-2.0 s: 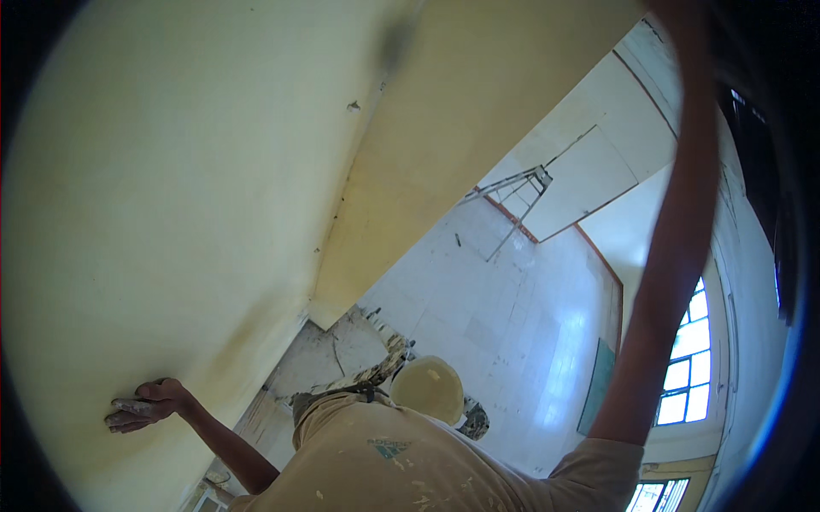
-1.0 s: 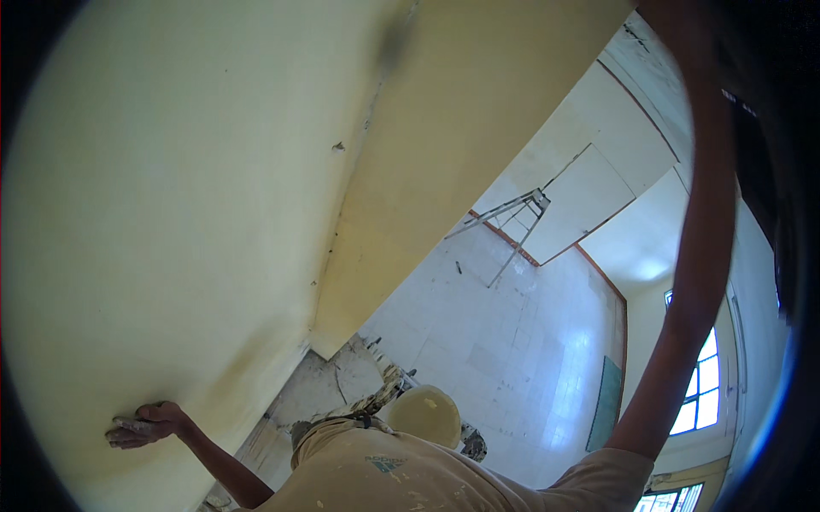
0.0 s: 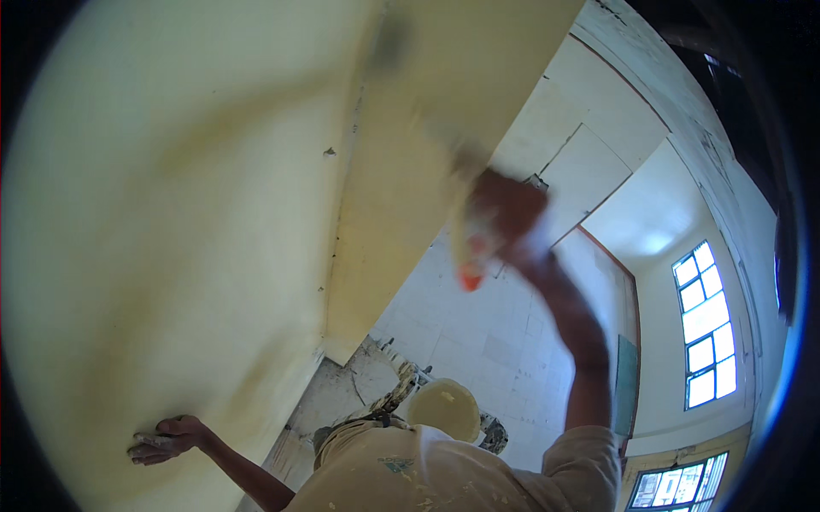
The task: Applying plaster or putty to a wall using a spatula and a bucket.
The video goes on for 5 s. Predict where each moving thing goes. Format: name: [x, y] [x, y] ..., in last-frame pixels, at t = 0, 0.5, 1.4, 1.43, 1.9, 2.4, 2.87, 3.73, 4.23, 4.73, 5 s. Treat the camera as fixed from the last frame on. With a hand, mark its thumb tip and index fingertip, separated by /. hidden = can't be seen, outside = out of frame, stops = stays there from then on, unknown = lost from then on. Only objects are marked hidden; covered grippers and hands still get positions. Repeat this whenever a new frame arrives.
wide paintbrush with orange-tipped handle: [466, 211] [409, 129] [425, 149] [413, 182] [462, 338] [470, 390] [457, 344] [438, 276] [422, 222] hidden [596, 46]
left hand: [158, 427]/[132, 435] [157, 428]/[131, 433] [157, 430]/[130, 435] [158, 430]/[131, 434] [159, 422]/[132, 431] [170, 409]/[139, 422] [248, 382]/[212, 385] [397, 391]/[393, 375] stops
right hand: [465, 216]/[476, 201] [417, 145]/[411, 129] [416, 182]/[412, 168] [408, 221]/[401, 209] [475, 339]/[477, 334] [472, 394]/[476, 382] [457, 344]/[462, 336] unknown

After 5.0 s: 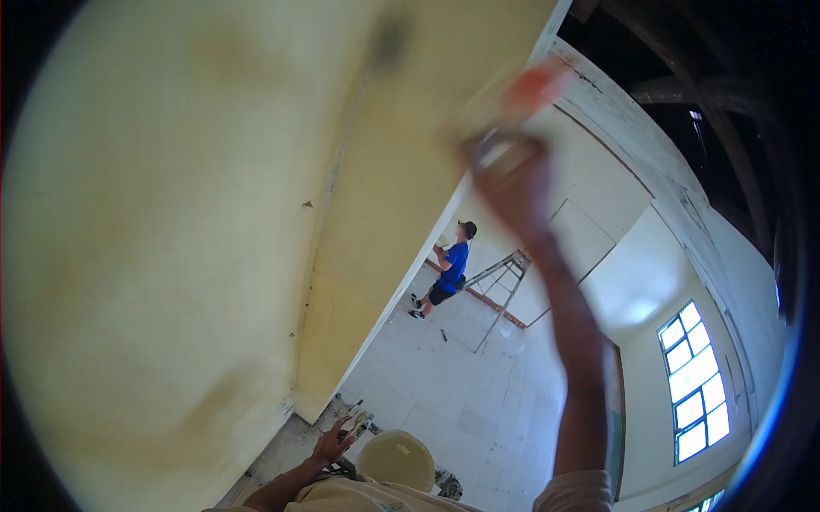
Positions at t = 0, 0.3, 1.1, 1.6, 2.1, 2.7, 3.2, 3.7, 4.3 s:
wide paintbrush with orange-tipped handle: [500, 109] [325, 251] [391, 112] [370, 95] [543, 168] [489, 448] [468, 460] [461, 465] [403, 443]
right hand: [456, 144]/[480, 128] [328, 260]/[333, 246] [362, 137]/[393, 134] [354, 121]/[386, 112] [529, 176]/[555, 162] [505, 451]/[501, 448] [480, 460]/[480, 458] [469, 466]/[476, 462] [404, 450]/[410, 445]

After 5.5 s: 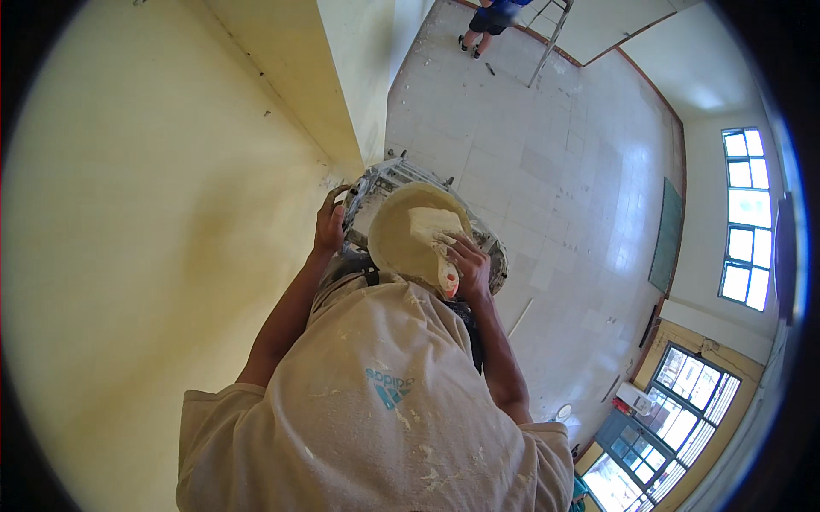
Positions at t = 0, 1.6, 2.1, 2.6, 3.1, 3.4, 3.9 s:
wide paintbrush with orange-tipped handle: [441, 243] [482, 231] [454, 237] [454, 232] [420, 204] [347, 161] [296, 147]
left hand: [340, 206]/[346, 191] [345, 206]/[348, 190] [343, 208]/[349, 191] [351, 213]/[343, 194] [427, 260]/[421, 274] [345, 223]/[356, 231] [300, 164]/[296, 175]
right hand: [443, 265]/[442, 247] [474, 239]/[482, 228] [457, 262]/[458, 245] [455, 257]/[449, 243] [427, 243]/[427, 232] [428, 221]/[424, 198] [512, 234]/[524, 224]

